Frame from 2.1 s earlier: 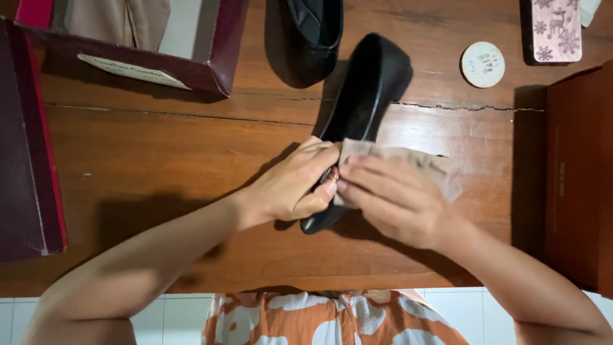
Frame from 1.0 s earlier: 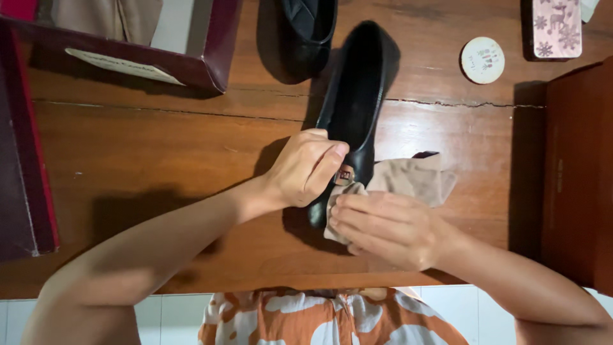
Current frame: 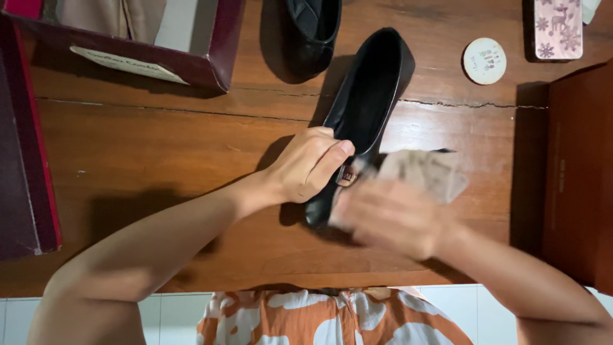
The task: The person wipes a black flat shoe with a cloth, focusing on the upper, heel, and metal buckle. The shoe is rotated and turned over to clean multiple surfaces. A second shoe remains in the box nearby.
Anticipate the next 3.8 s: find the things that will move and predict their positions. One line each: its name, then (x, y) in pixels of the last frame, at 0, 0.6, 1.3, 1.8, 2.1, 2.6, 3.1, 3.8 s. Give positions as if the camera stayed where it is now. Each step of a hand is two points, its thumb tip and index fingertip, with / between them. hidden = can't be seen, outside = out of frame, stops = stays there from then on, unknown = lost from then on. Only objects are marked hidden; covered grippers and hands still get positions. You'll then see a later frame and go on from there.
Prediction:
black flat shoe with metal buckle: (362, 125) (361, 124) (369, 163) (306, 126) (297, 125) (303, 127) (294, 129) (302, 129)
beige wiping cloth: (407, 177) (380, 140) (456, 140) (460, 145) (437, 119) (415, 141) (411, 150) (388, 118)
left hand: (350, 149)/(340, 172) (336, 138)/(343, 149) (380, 190)/(364, 186) (362, 153)/(358, 124) (351, 141)/(362, 115) (349, 128)/(364, 114) (333, 126)/(347, 116) (348, 142)/(362, 128)
right hand: (352, 219)/(344, 203) (376, 179)/(365, 161) (475, 101)/(478, 84) (478, 102)/(480, 83) (399, 126)/(385, 107) (419, 150)/(399, 133) (400, 123)/(384, 102) (389, 156)/(379, 141)

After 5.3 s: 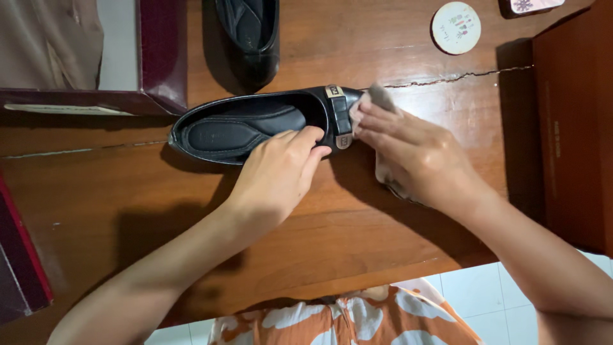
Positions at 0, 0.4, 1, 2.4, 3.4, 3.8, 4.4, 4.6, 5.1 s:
black flat shoe with metal buckle: (278, 123) (277, 124) (281, 129) (287, 138) (287, 141) stops
beige wiping cloth: (381, 144) (419, 151) (426, 119) (370, 118) (349, 118) (355, 124) (381, 130) (340, 119) (337, 123)
left hand: (325, 151)/(318, 138) (331, 146)/(323, 114) (330, 93)/(324, 72) (325, 105)/(338, 67) (323, 86)/(342, 63) (313, 82)/(336, 63) (317, 85)/(338, 64) (315, 78)/(333, 64) (310, 80)/(331, 64)
right hand: (380, 150)/(362, 130) (413, 114)/(399, 102) (430, 79)/(416, 61) (365, 119)/(338, 94) (351, 132)/(337, 116) (354, 123)/(342, 108) (381, 92)/(365, 74) (354, 140)/(350, 132) (352, 139)/(342, 136)

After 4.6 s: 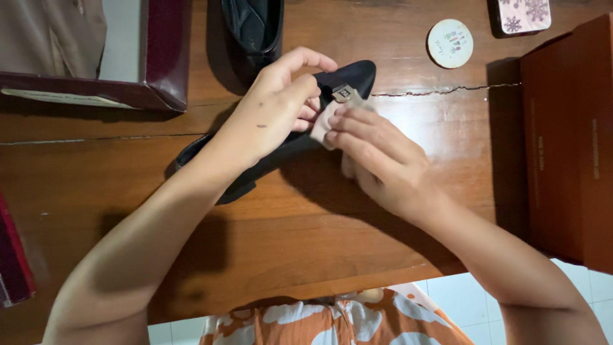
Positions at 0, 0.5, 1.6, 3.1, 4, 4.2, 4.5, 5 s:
beige wiping cloth: (337, 123) (334, 127) (391, 144) (350, 124) (374, 139) (355, 127) (379, 146) (379, 147)
left hand: (314, 83)/(332, 71) (310, 85)/(330, 70) (337, 86)/(336, 77) (346, 87)/(344, 90) (348, 103)/(337, 92) (351, 100)/(345, 95) (349, 100)/(339, 98) (342, 91)/(339, 96)
right hand: (351, 143)/(347, 135) (349, 142)/(339, 138) (391, 86)/(381, 81) (351, 142)/(346, 131) (363, 129)/(349, 112) (353, 142)/(343, 126) (368, 119)/(357, 99) (370, 129)/(357, 106)

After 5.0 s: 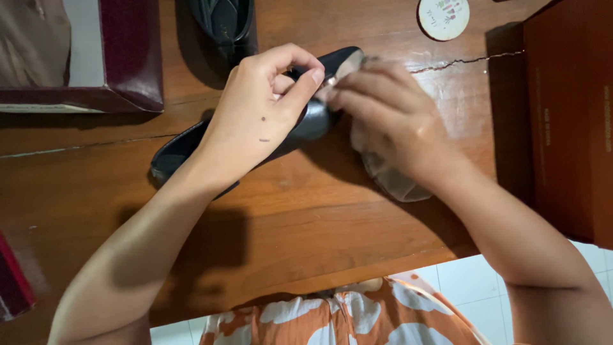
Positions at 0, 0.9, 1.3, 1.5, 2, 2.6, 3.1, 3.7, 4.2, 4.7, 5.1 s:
black flat shoe with metal buckle: (270, 136) (272, 89) (282, 93) (283, 95) (322, 127) (335, 174) (337, 169) (337, 169) (338, 165) (350, 160) (348, 161)
beige wiping cloth: (366, 134) (406, 129) (374, 114) (374, 120) (398, 150) (409, 146) (385, 124) (388, 109) (394, 104) (395, 100) (385, 95)
left hand: (320, 76)/(318, 81) (325, 99)/(321, 40) (271, 148)/(254, 95) (269, 178)/(259, 125) (342, 250)/(331, 233) (300, 187)/(320, 94) (308, 193)/(309, 107) (307, 194)/(307, 106) (311, 192)/(302, 109) stops
right hand: (356, 115)/(338, 91) (391, 66)/(381, 58) (339, 114)/(332, 98) (341, 126)/(325, 104) (376, 130)/(354, 123) (400, 116)/(368, 110) (338, 186)/(311, 168) (349, 149)/(326, 131) (342, 163)/(319, 142) (389, 85)/(372, 72) (375, 114)/(357, 106)

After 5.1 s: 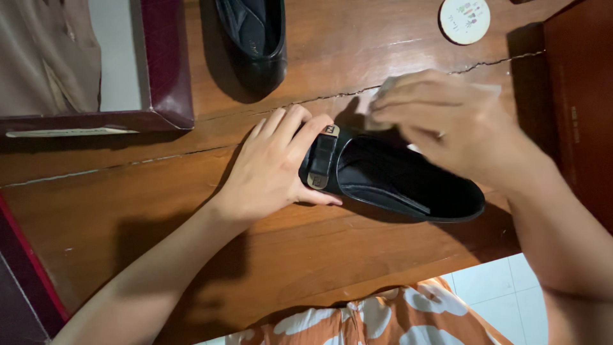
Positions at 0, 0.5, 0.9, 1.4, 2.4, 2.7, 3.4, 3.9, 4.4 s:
black flat shoe with metal buckle: (375, 172) (372, 178) (365, 163) (375, 179) (374, 176) (372, 169) (389, 104) (369, 77) (378, 77)
beige wiping cloth: (412, 105) (424, 112) (401, 133) (435, 91) (477, 129) (490, 136) (502, 92) (405, 114) (411, 113)
left hand: (336, 206)/(328, 121) (337, 204)/(329, 123) (333, 200)/(331, 123) (335, 208)/(332, 126) (333, 203)/(326, 122) (337, 204)/(322, 121) (341, 170)/(360, 109) (332, 158)/(326, 90) (331, 168)/(328, 97)
right hand: (402, 125)/(384, 118) (367, 165)/(340, 148) (368, 219)/(338, 212) (377, 139)/(360, 125) (434, 183)/(401, 150) (493, 174)/(465, 149) (475, 63)/(476, 16) (364, 164)/(337, 144) (365, 147)/(346, 123)

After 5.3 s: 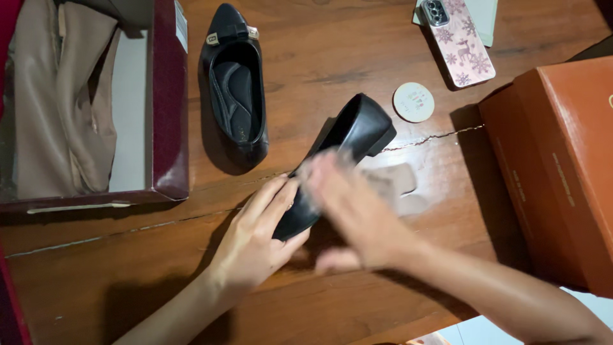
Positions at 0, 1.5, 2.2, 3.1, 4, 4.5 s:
black flat shoe with metal buckle: (335, 158) (328, 157) (328, 169) (328, 156) (329, 166) (312, 161)
beige wiping cloth: (374, 180) (322, 195) (368, 146) (322, 194) (327, 206) (348, 196)
left hand: (305, 233)/(296, 181) (305, 233)/(296, 174) (313, 233)/(305, 179) (310, 232)/(299, 176) (308, 248)/(304, 187) (349, 220)/(322, 185)
right hand: (318, 256)/(321, 173) (319, 239)/(305, 196) (364, 174)/(368, 123) (326, 222)/(311, 194) (323, 236)/(298, 224) (357, 194)/(336, 169)

